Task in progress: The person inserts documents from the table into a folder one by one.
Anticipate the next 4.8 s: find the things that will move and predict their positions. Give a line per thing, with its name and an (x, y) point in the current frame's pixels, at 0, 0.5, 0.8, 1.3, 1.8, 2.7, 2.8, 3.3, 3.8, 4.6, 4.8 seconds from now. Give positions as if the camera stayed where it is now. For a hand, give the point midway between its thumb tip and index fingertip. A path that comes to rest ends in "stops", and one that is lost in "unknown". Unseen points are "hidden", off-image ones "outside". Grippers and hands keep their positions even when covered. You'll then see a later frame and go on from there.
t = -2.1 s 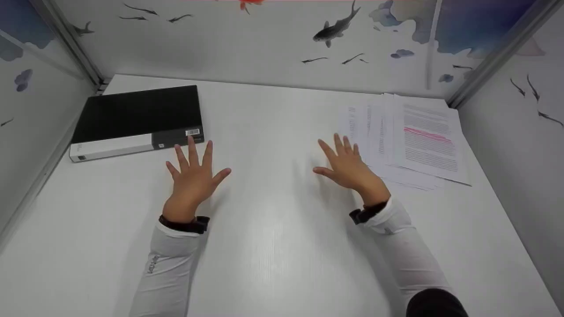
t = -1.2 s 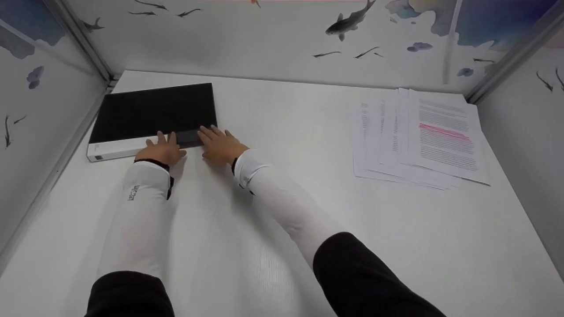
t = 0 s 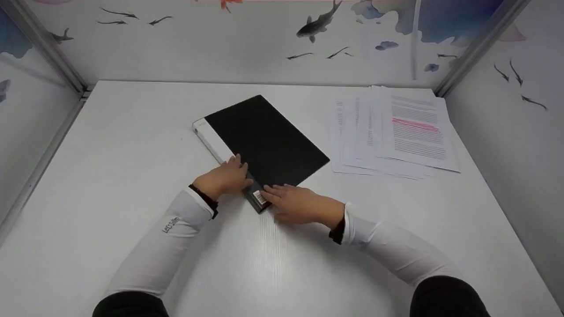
black folder with metal clip: (260, 150) (284, 160) (284, 160) (284, 160) (286, 155) (267, 159) (267, 159) (265, 157) (264, 157) stops
left hand: (253, 173) (267, 178) (273, 191) (275, 199) (272, 190) (244, 174) (242, 174) (237, 181) (235, 207) (258, 185) (263, 185)
right hand: (272, 206) (269, 227) (292, 202) (340, 192) (348, 182) (325, 190) stops

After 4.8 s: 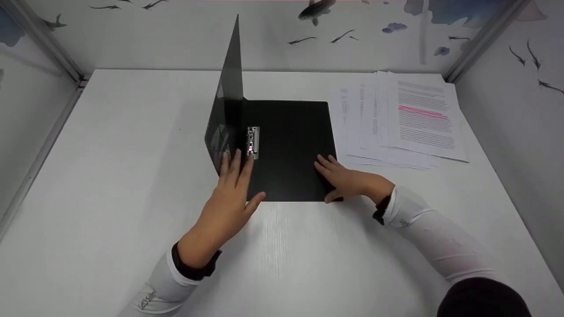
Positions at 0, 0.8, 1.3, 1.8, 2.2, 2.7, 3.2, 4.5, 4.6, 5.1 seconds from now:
black folder with metal clip: (258, 146) (241, 144) (242, 152) stops
left hand: (262, 176) (228, 170) unknown
right hand: (323, 183) (326, 183) (327, 183) (327, 183) (327, 183) (328, 183) (290, 151) (262, 146) (262, 148) (262, 153)

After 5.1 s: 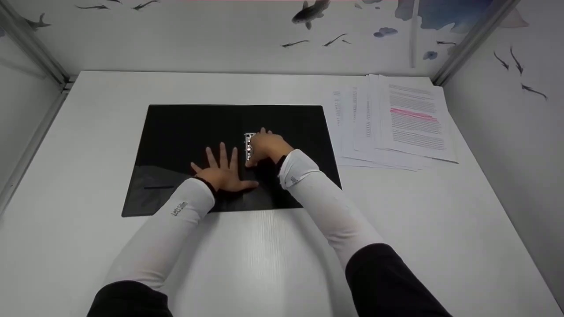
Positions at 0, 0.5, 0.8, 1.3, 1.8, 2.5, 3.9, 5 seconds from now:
right hand: (257, 156) (258, 156) (257, 156) (256, 162) (258, 159) (255, 146) (250, 127) (250, 119)

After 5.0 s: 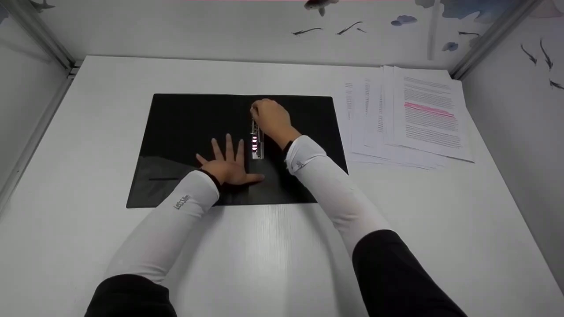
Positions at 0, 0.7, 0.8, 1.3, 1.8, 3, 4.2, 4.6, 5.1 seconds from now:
printed sheet with pink highlighting: (430, 114) (430, 114) (430, 114) (430, 114) (430, 114) (430, 114) (431, 115) (429, 118) (418, 122)
right hand: (257, 110) (256, 116) (256, 115) (287, 104) (384, 106) (468, 154) (460, 150) (464, 153) (464, 160)

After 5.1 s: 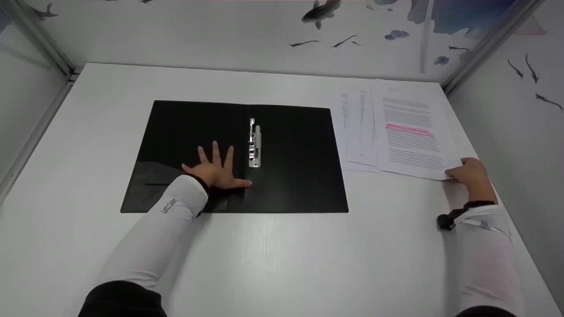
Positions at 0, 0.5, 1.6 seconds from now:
printed sheet with pink highlighting: (412, 132) (410, 133) (367, 112)
right hand: (457, 169) (456, 167) (403, 159)

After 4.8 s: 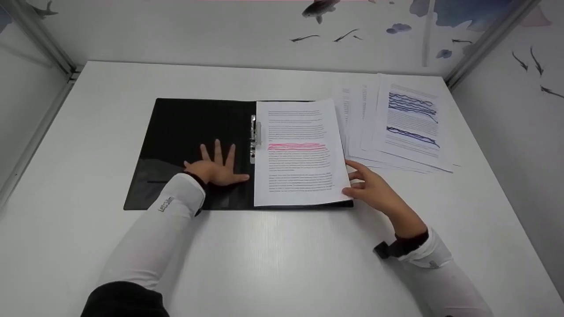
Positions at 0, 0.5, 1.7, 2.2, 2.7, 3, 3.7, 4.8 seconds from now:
right hand: (347, 177) (347, 178) (368, 164) (416, 134) (452, 148) (449, 153) (440, 160) (445, 157)

